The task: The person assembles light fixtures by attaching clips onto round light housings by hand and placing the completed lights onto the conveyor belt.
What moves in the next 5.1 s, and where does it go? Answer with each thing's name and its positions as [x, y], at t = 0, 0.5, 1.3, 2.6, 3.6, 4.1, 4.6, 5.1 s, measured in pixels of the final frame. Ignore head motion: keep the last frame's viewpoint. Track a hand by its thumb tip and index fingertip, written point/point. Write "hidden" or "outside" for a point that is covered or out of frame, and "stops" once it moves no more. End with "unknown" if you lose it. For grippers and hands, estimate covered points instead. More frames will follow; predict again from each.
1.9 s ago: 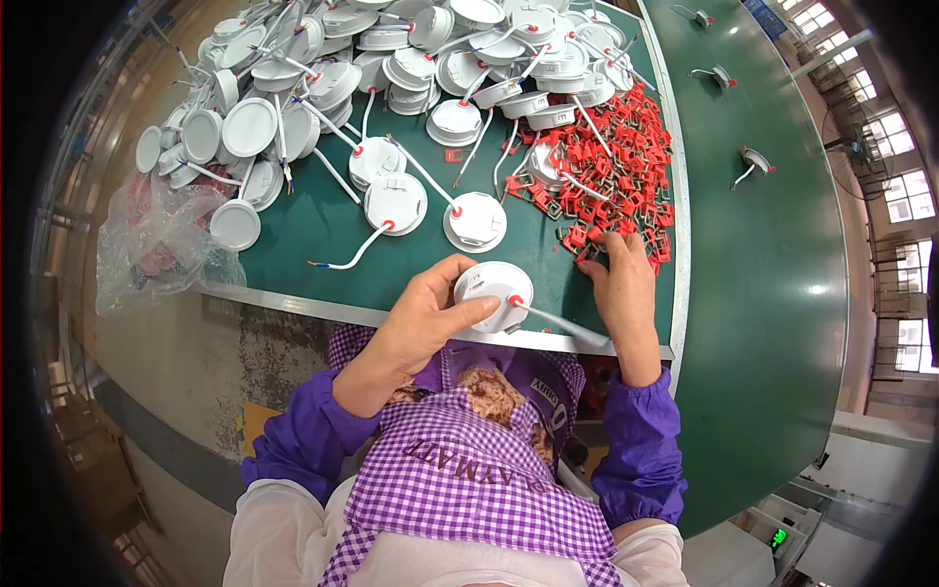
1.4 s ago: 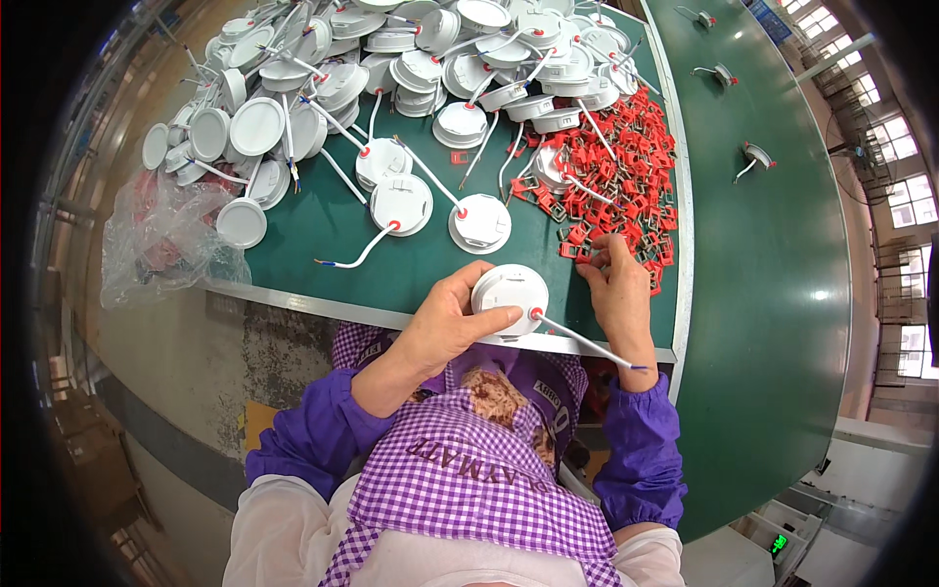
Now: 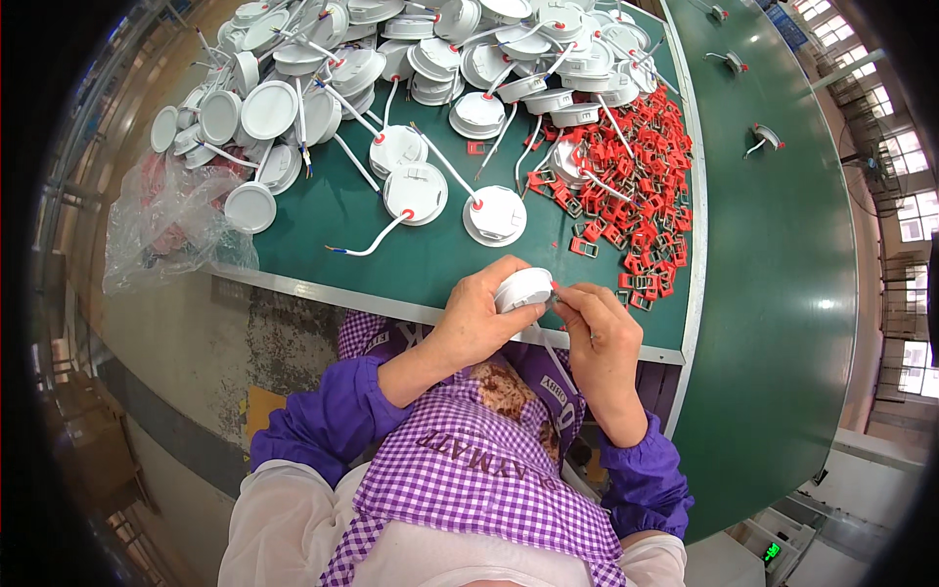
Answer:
round white light housing with wire: [524, 291] [531, 290] [533, 294] [742, 62] stops
round white light housing with wire: [494, 214] [494, 214] [494, 214] [517, 235] [524, 274] [514, 305] [506, 285] [493, 309]
red spring clip: [582, 247] [582, 247] [582, 247] [588, 249] [562, 269] [551, 300] hidden hidden
red spring clip: hidden hidden hidden hidden hidden [624, 305] [628, 297] [594, 297]
left hand: [544, 308]/[538, 281] [552, 307]/[546, 281] [548, 306]/[549, 281] [504, 218]/[497, 217] [534, 290]/[529, 257] [515, 327]/[514, 294] [494, 294]/[492, 264] [498, 298]/[499, 275]
right hand: [565, 307]/[564, 292] [566, 310]/[570, 298] [566, 313]/[569, 297] [605, 271]/[600, 254] [565, 292]/[566, 283] [539, 320]/[553, 287] [617, 311]/[625, 300] [589, 304]/[600, 302]

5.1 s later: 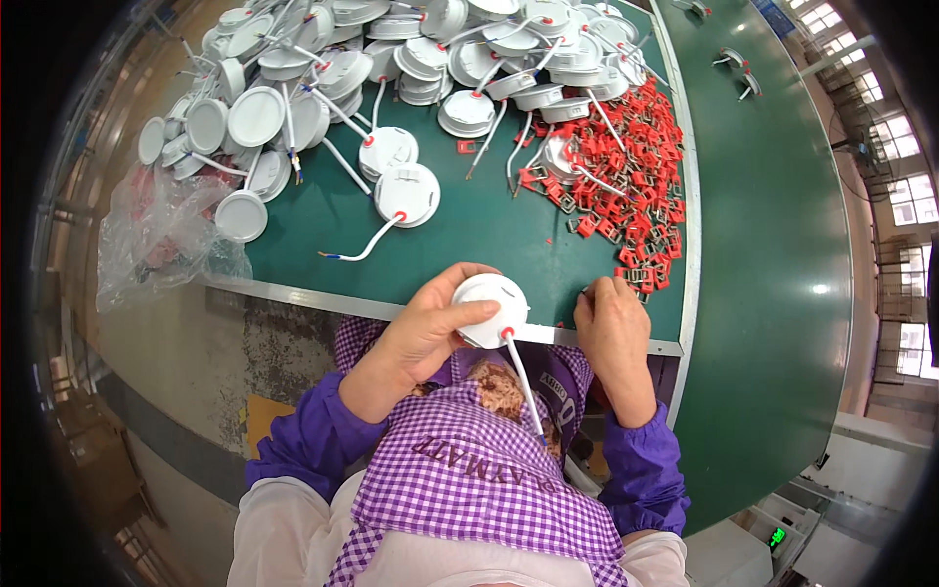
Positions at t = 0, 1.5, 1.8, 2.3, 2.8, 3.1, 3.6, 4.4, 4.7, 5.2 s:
round white light housing with wire: [489, 310] hidden [485, 291] [489, 305] [758, 260] [734, 140] stops
round white light housing with wire: [406, 194] [406, 194] [406, 194] [406, 194] [406, 194] [410, 192] [465, 270] [502, 280] [503, 279] [510, 283]
red spring clip: [588, 292] [539, 277] [535, 283] [546, 293] [785, 269] [771, 204] hidden hidden hidden hidden
red spring clip: hidden hidden hidden hidden hidden hidden [643, 258] [551, 278] [555, 259] [532, 271]
right hand: [583, 299]/[595, 297] [551, 302]/[553, 283] [545, 307]/[545, 294] [542, 320]/[558, 274] [761, 283]/[777, 264] [657, 278]/[662, 266] [636, 274]/[638, 257] [555, 285]/[551, 276] [564, 282]/[568, 269] [546, 304]/[541, 282]

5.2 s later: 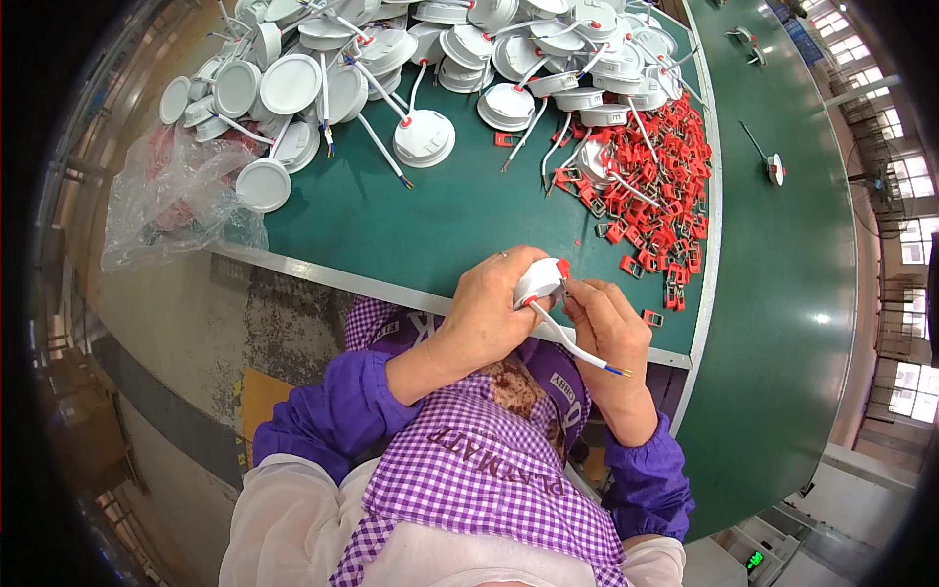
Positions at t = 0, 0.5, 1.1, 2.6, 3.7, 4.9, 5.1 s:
round white light housing with wire: [538, 282] [549, 302] [544, 284] [555, 253] [789, 282] [803, 208] [803, 208]
round white light housing with wire: [423, 138] [423, 138] [423, 138] [423, 138] [424, 138] [529, 274] [530, 279]
red spring clip: [563, 271] [573, 292] [530, 249] [498, 272] [773, 259] hidden hidden
red spring clip: [653, 318] [653, 318] [656, 313] [587, 252] [805, 311] [795, 225] [795, 225]
red spring clip: hidden hidden hidden hidden hidden [589, 282] [588, 256]
left hand: [544, 297]/[545, 263] [546, 323]/[555, 288] [527, 286]/[519, 227] [544, 285]/[535, 252] [439, 168]/[405, 135] [536, 276]/[526, 246] [541, 287]/[528, 255]
right hand: [573, 306]/[572, 283] [565, 319]/[584, 277] [642, 324]/[649, 311] [581, 283]/[581, 270] [772, 311]/[784, 298] [600, 267]/[597, 252] [598, 260]/[598, 247]

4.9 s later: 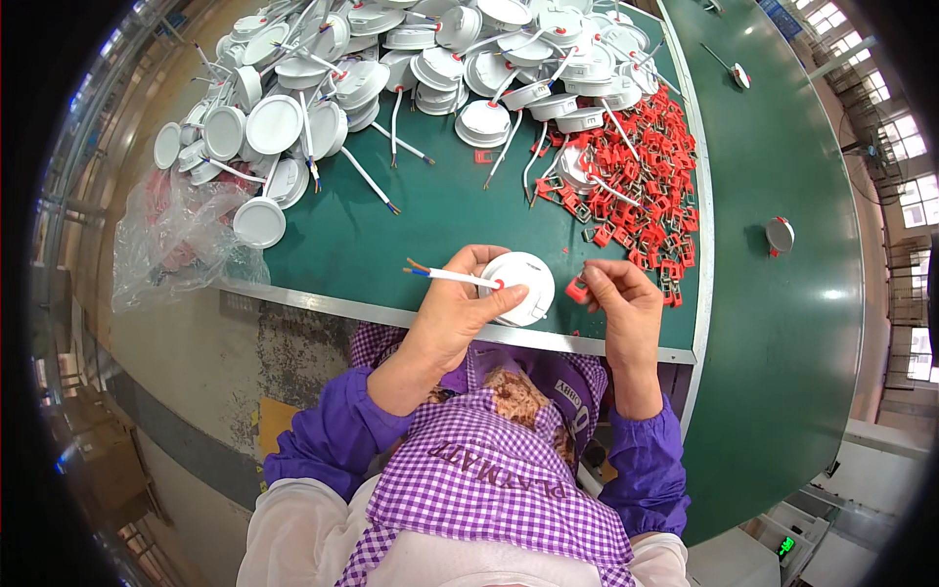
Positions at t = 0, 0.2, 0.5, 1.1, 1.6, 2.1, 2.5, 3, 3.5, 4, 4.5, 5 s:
round white light housing with wire: [516, 288] [518, 292] [516, 289] [510, 280] [523, 298] [518, 292] [502, 290] [490, 291] [484, 292] [525, 322] [790, 201] [790, 201]
round white light housing with wire: [484, 119] [484, 119] [484, 119] [484, 119] [484, 119] [484, 119] [484, 119] [484, 119] [484, 119] [484, 119] [494, 121] [474, 207]
red spring clip: [580, 289] [575, 264] [559, 285] [545, 270] [557, 289] [546, 286] [510, 333] hidden hidden hidden hidden hidden
red spring clip: hidden hidden hidden hidden hidden [620, 233] [609, 242] [538, 275] [547, 273] [572, 310] [811, 250] hidden
left hand: [524, 288]/[513, 260] [531, 299]/[516, 268] [533, 302]/[516, 268] [532, 295]/[517, 264] [528, 323]/[526, 286] [510, 316]/[506, 276] [506, 288]/[509, 262] [532, 306]/[526, 276] [530, 309]/[531, 280] [553, 357]/[559, 322] [510, 141]/[491, 102] [492, 214]/[473, 173]
right hand: [589, 273]/[586, 258] [585, 267]/[585, 254] [562, 286]/[568, 278] [550, 293]/[555, 281] [542, 315]/[556, 278] [607, 238]/[619, 220] [601, 247]/[618, 237] [558, 297]/[557, 283] [554, 300]/[558, 293] [571, 337]/[581, 294] [632, 248]/[637, 237] [588, 260]/[599, 259]

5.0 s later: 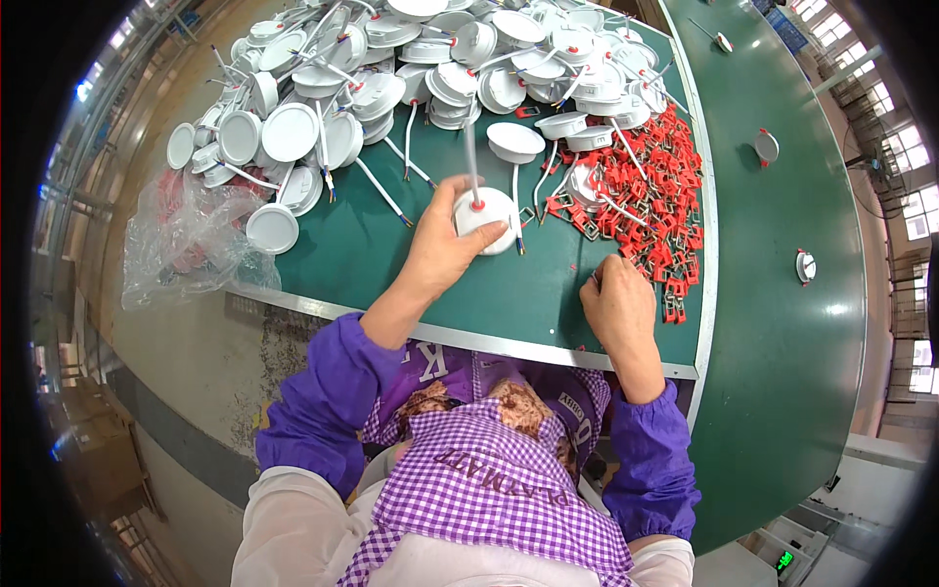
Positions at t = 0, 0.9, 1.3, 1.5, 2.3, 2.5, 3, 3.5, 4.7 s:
round white light housing with wire: [486, 220] [514, 281] [513, 308] [487, 310] [464, 301] [498, 306] [531, 308] [532, 311] [797, 307]
round white light housing with wire: [515, 142] [515, 142] [515, 142] [515, 142] [515, 142] [515, 142] [515, 142] [515, 142] [540, 162]
red spring clip: [596, 276] [553, 275] [555, 291] [528, 298] hidden hidden hidden hidden hidden
red spring clip: hidden hidden hidden hidden [559, 242] [565, 268] [562, 298] [562, 296] hidden
left hand: [503, 228]/[485, 187] [538, 294]/[524, 265] [531, 318]/[524, 291] [506, 319]/[499, 287] [488, 303]/[487, 272] [513, 314]/[513, 285] [547, 327]/[543, 299] [543, 330]/[544, 298] [498, 182]/[521, 147]
right hand: [595, 274]/[605, 274] [562, 301]/[559, 292] [557, 309]/[564, 307] [535, 308]/[542, 298] [565, 251]/[571, 251] [568, 284]/[570, 285] [569, 316]/[575, 304] [566, 323]/[569, 314] [648, 298]/[653, 283]

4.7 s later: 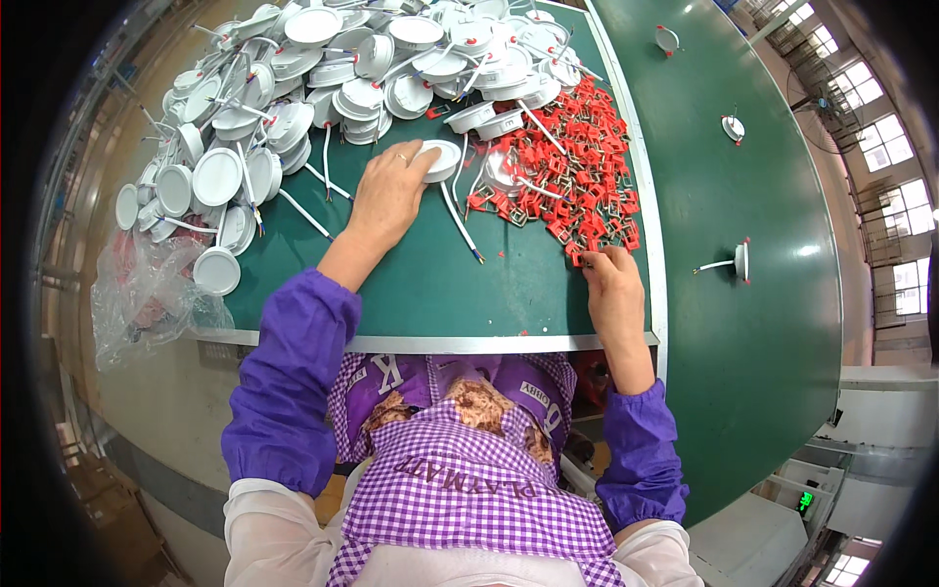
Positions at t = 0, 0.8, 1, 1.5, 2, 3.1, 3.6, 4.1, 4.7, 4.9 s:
round white light housing with wire: [436, 160] [438, 286] [438, 291] [439, 287] [445, 330] [412, 350] [420, 339] [422, 331] [438, 343] [434, 339]
red spring clip: [581, 260] [519, 257] [494, 262] [494, 266] [490, 308] hidden hidden hidden hidden hidden
red spring clip: hidden hidden hidden hidden hidden [544, 251] [459, 318] [471, 315] [481, 311] [489, 309]
left hand: [417, 187]/[432, 149] [451, 290]/[453, 271] [459, 294]/[456, 275] [472, 302]/[465, 279] [460, 348]/[462, 326] [444, 331]/[453, 301] [470, 339]/[443, 261] [481, 338]/[461, 249] [488, 351]/[483, 266] [489, 343]/[479, 265]
right hand: [588, 272]/[589, 256] [525, 266]/[524, 263] [505, 277]/[510, 265] [501, 292]/[502, 283] [487, 333]/[494, 298] [549, 257]/[551, 249] [487, 333]/[474, 319] [494, 338]/[481, 326] [493, 334]/[494, 315] [489, 334]/[500, 293]

